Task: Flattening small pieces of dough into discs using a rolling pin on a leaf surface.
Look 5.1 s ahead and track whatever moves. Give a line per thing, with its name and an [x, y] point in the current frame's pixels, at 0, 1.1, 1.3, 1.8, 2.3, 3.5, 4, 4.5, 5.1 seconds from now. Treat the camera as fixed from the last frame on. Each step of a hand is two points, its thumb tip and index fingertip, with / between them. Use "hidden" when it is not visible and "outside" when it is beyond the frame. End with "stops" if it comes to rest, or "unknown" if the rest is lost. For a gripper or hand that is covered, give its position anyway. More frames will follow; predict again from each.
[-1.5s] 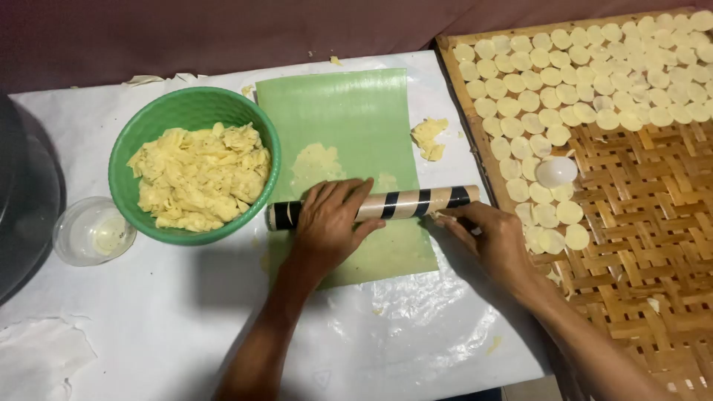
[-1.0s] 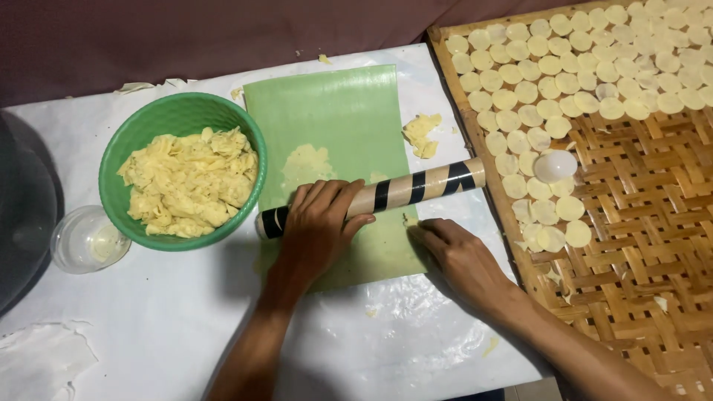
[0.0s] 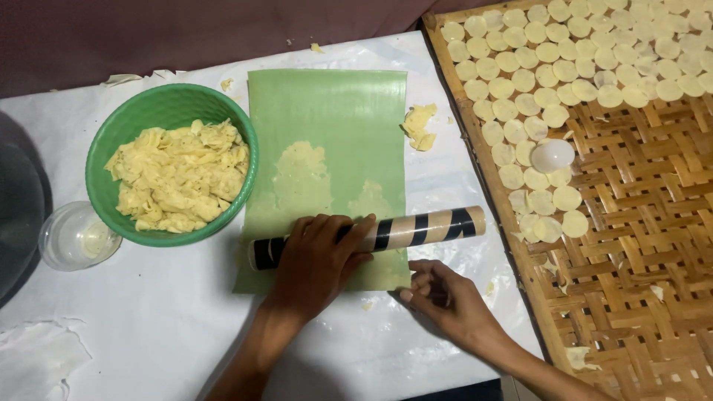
rolling pin with black stripes: [367, 237] [361, 254] [359, 233] [365, 265] [358, 231] [358, 218] [357, 196] [355, 218] [362, 238]
left hand: [369, 252]/[373, 219] [371, 272]/[359, 225] [374, 223]/[352, 177] [379, 298]/[355, 249] [380, 219]/[351, 170] [386, 222]/[360, 174] [380, 181]/[351, 136] [359, 168]/[323, 124] [364, 218]/[334, 178]
right hand: [403, 296]/[406, 272] [414, 255]/[424, 208] [407, 210]/[419, 165] [414, 287]/[423, 238] [395, 210]/[407, 166] [384, 224]/[404, 178] [388, 184]/[402, 141] [380, 176]/[397, 139] [387, 228]/[397, 182]

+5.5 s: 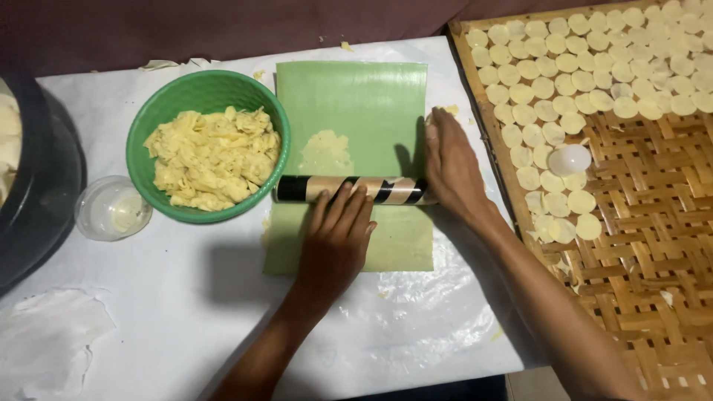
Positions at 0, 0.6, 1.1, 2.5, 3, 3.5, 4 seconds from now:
rolling pin with black stripes: [377, 190] [389, 145] [389, 190] [404, 290] [381, 238] [393, 277] [388, 291]
left hand: [377, 224]/[374, 199] [359, 165]/[356, 131] [370, 213]/[361, 177] [389, 313]/[381, 269] [365, 256]/[357, 223] [395, 309]/[366, 256] [364, 312]/[353, 301]
right hand: [429, 131]/[435, 112] [428, 128]/[433, 119] [437, 162]/[442, 152] [482, 289]/[464, 284] [411, 202]/[423, 177] [436, 294]/[449, 249] [524, 282]/[475, 282]

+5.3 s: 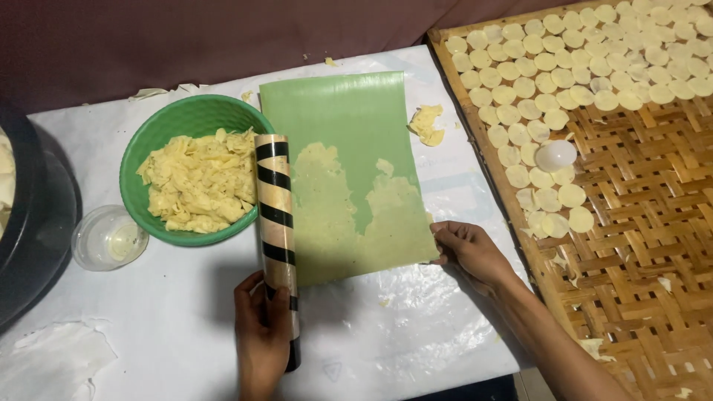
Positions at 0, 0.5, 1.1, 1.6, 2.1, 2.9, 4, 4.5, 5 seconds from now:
rolling pin with black stripes: [278, 247] [281, 250] [298, 262] [297, 265] [320, 219] [282, 223] [353, 236] [356, 234] [354, 216]
left hand: [283, 291]/[266, 276] [282, 292]/[267, 277] [298, 299]/[283, 280] [296, 304]/[281, 284] [300, 277]/[275, 244] [282, 271]/[259, 258] [359, 224]/[330, 188] [367, 225]/[334, 183] [350, 184]/[326, 147]
right hand: [434, 229]/[427, 237] [425, 208]/[423, 213] [450, 210]/[450, 210] [359, 235]/[356, 232] [378, 261]/[371, 234] [451, 244]/[436, 238] [379, 228]/[382, 187] [376, 233]/[391, 182] [435, 142]/[436, 130]

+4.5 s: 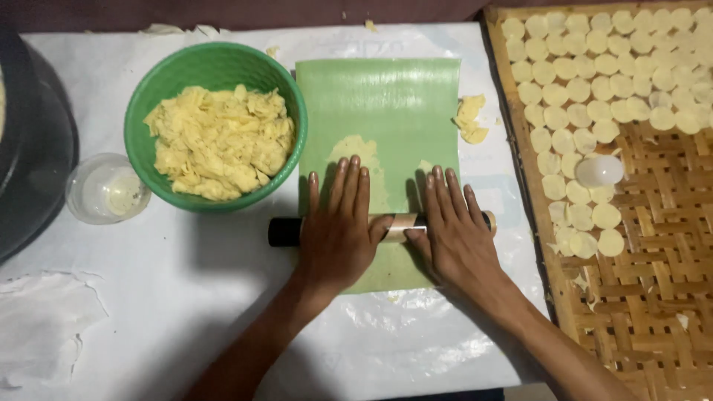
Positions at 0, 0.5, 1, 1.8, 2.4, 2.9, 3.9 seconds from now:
rolling pin with black stripes: [382, 228] [382, 209] [383, 210] [380, 206] [388, 209] [388, 211] [387, 247]
left hand: [396, 221]/[367, 171] [384, 174]/[362, 129] [386, 175]/[362, 129] [383, 168]/[359, 123] [388, 170]/[363, 123] [389, 175]/[365, 130] [402, 251]/[380, 206]
right hand: [404, 231]/[427, 178] [475, 139]/[478, 125] [492, 152]/[482, 137] [445, 217]/[442, 208] [414, 262]/[410, 244] [407, 274]/[399, 241] [431, 255]/[437, 209]

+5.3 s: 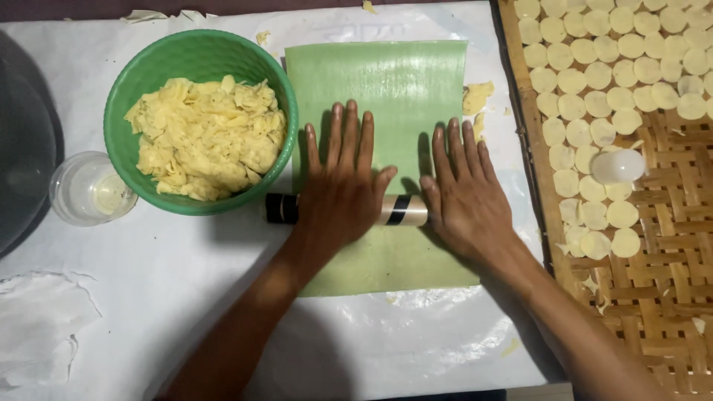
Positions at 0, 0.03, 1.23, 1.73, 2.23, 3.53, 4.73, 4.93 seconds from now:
rolling pin with black stripes: [382, 209] [380, 216] [381, 191] [386, 183] [385, 184] [386, 186] [382, 214] [380, 234]
small yellow dough scrap: [479, 126] [479, 126] [479, 126] [479, 126] [480, 131] [488, 158] stops
left hand: [398, 177]/[370, 122] [400, 186]/[373, 129] [400, 162]/[380, 114] [402, 148]/[383, 97] [401, 149]/[382, 100] [402, 155]/[382, 105] [396, 220]/[382, 172] [394, 260]/[381, 206]
right hand: [421, 184]/[433, 137] [420, 192]/[432, 143] [422, 148]/[438, 108] [522, 116]/[519, 110] [492, 142]/[488, 130] [422, 265]/[420, 251] [425, 201]/[446, 154] [425, 246]/[444, 192]

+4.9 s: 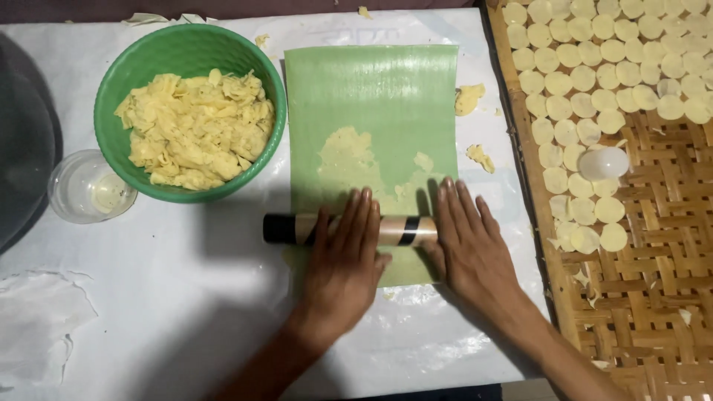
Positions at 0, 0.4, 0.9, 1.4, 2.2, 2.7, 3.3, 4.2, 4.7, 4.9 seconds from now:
rolling pin with black stripes: [378, 231] [370, 253] [371, 257] [373, 193] [278, 159] [256, 142] [267, 126] stops
green leaf-like sheet: [373, 165] [373, 165] [373, 165] [376, 166] [388, 191] [370, 187] stops
green plastic basket of dough: [191, 113] [191, 113] [191, 113] [191, 113] [191, 113] [138, 111] stops
small yellow dough scrap: [480, 158] [480, 158] [480, 158] [480, 158] [480, 158] [480, 158] [476, 150] [422, 197] [403, 194] [402, 193]
left hand: [391, 257]/[378, 203] [386, 296]/[372, 249] [355, 273]/[339, 251] [321, 251]/[295, 217] [282, 183]/[288, 201] [265, 167]/[269, 185] [269, 154]/[282, 162] [266, 143]/[284, 164] stops
right hand: [421, 242]/[439, 190] [439, 284]/[442, 247] [493, 270]/[493, 260] [479, 266]/[469, 263] [498, 290]/[483, 293] [484, 264]/[478, 270] [486, 163]/[491, 160] [427, 199]/[415, 181] [399, 194]/[395, 181] [397, 192]/[395, 182]

